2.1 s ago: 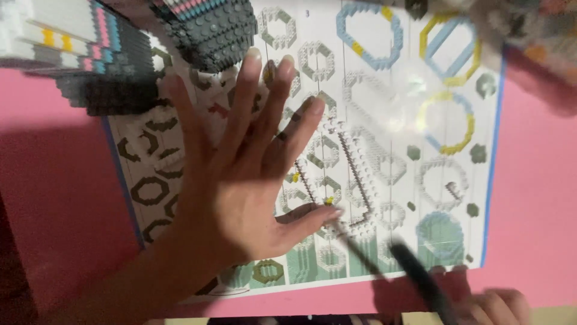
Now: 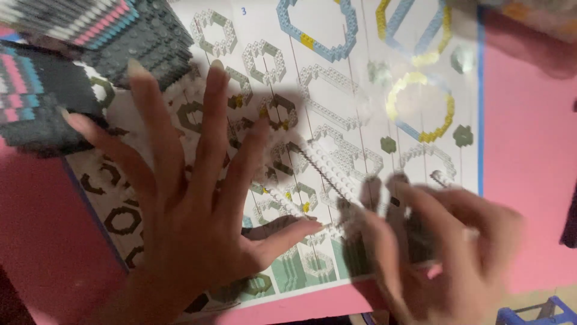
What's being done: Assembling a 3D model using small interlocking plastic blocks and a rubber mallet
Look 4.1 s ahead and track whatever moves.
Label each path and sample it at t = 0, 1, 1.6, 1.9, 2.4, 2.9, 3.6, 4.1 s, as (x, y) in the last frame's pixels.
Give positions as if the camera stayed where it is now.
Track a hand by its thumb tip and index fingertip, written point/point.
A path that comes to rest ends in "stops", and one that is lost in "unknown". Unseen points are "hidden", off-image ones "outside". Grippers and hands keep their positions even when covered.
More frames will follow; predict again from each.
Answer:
white oval block ring: (307, 187) (391, 275) (368, 282) outside (304, 301) (285, 256) (310, 188) (312, 179)
left hand: (352, 238)/(270, 112) (196, 231)/(192, 219) (272, 234)/(259, 276) outside/(285, 318) (309, 304)/(306, 290) (279, 244)/(282, 247) (306, 224)/(252, 156) (314, 221)/(249, 154)
right hand: (375, 217)/(411, 195) (421, 306)/outside outside/(363, 315) outside (302, 317)/(323, 286) (318, 260)/(345, 242) (354, 181)/(366, 163) (370, 190)/(402, 165)

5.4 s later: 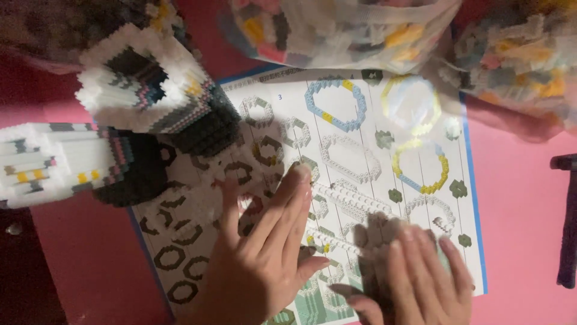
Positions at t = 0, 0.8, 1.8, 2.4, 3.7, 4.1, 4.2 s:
left hand: (328, 260)/(307, 189) (350, 284)/(332, 204) (342, 248)/(316, 201) (339, 242)/(318, 201) (339, 240)/(322, 199) stops
right hand: (342, 300)/(391, 239) (341, 310)/(359, 236) (382, 262)/(404, 232) (381, 260)/(403, 235) (396, 265)/(410, 248) (394, 262)/(414, 241) (392, 261)/(414, 240)

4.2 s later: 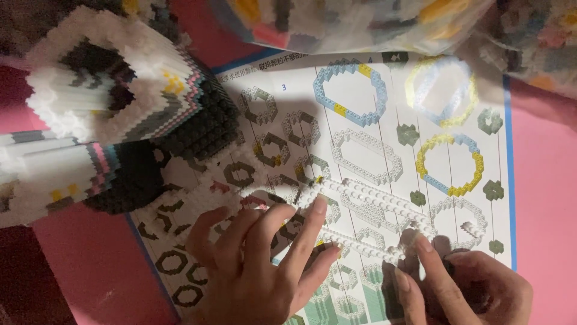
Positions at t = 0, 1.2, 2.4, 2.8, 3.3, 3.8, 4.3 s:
left hand: (343, 241)/(321, 206) (334, 271)/(316, 239) (334, 273)/(321, 252) (358, 266)/(292, 193) (327, 279)/(199, 239) (333, 306)/(290, 305) outside
right hand: (402, 263)/(427, 241) (402, 263)/(436, 238) (389, 273)/(459, 252) (385, 269)/(474, 242) (407, 288)/(464, 248) (437, 288)/(477, 265) (446, 299)/(455, 307)

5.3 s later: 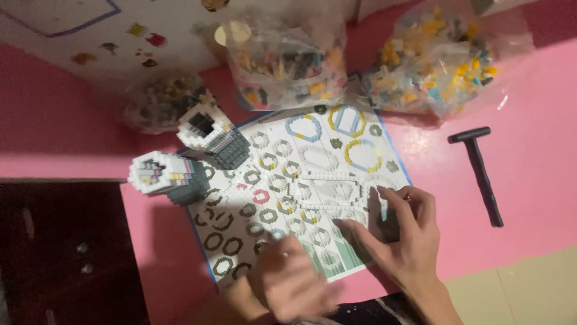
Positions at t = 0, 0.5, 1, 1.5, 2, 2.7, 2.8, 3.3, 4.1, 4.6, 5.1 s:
white oval block ring: (328, 192) (328, 192) (328, 192) (328, 192) (335, 206) (411, 230) (419, 230) (415, 227) (305, 212) stops
flat white block plate with loops: (231, 190) (231, 190) (231, 190) (231, 190) (247, 197) (290, 213) (293, 212) (306, 219) stops
right hand: (350, 223)/(382, 193) (348, 221)/(373, 192) (349, 223)/(372, 191) (324, 226)/(341, 195) (337, 235)/(356, 192) (391, 254)/(443, 225) (401, 249)/(448, 221) (394, 244)/(438, 217) (291, 235)/(316, 196) (299, 243)/(315, 194) (319, 241)/(340, 203)

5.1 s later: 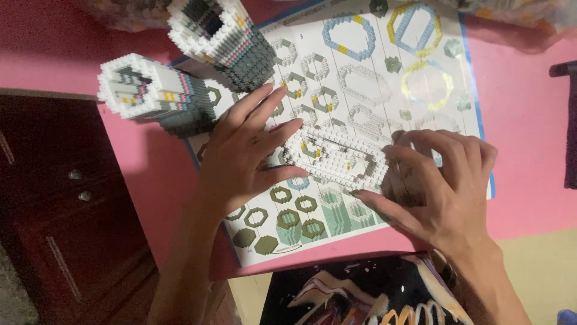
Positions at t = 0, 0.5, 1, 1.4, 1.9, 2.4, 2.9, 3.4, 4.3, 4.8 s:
left hand: (309, 172)/(301, 125) (311, 180)/(299, 115) (313, 174)/(297, 125) (310, 168)/(297, 123) (310, 168)/(298, 126) (312, 173)/(300, 126) (306, 170)/(298, 125) (308, 168)/(297, 127) (308, 167)/(304, 130) (306, 165)/(299, 138)
right hand: (356, 196)/(393, 151) (358, 196)/(392, 157) (360, 194)/(392, 157) (359, 194)/(392, 161) (356, 195)/(392, 157) (349, 200)/(391, 153) (346, 198)/(382, 147) (344, 189)/(380, 150) (349, 192)/(382, 150) (353, 196)/(380, 146)

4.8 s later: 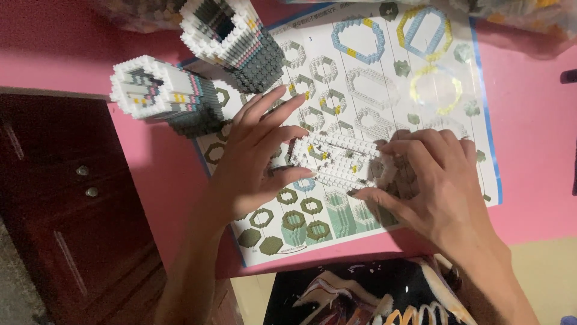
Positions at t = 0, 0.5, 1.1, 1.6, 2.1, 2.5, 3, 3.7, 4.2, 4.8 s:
small black mallet: (570, 78) (570, 78) (570, 78) (570, 78) (570, 78) (570, 78) (570, 78) (570, 78) outside (517, 140)
white oval block ring: (342, 161) (342, 163) (338, 158) (340, 161) (345, 166) (346, 162) (372, 178) (451, 129) (447, 105) (439, 104)
left hand: (313, 168)/(306, 141) (313, 173)/(306, 140) (313, 164)/(311, 129) (316, 181)/(312, 128) (314, 175)/(309, 141) (314, 176)/(311, 131) (331, 188)/(327, 157) (471, 123)/(447, 37) (464, 168)/(472, 48) (449, 165)/(457, 38)
right hand: (359, 200)/(386, 151) (358, 200)/(386, 153) (361, 196)/(379, 141) (358, 204)/(384, 138) (372, 200)/(393, 164) (368, 201)/(397, 160) (419, 196)/(427, 181) (521, 153)/(543, 142) outside (549, 166)/(525, 176)

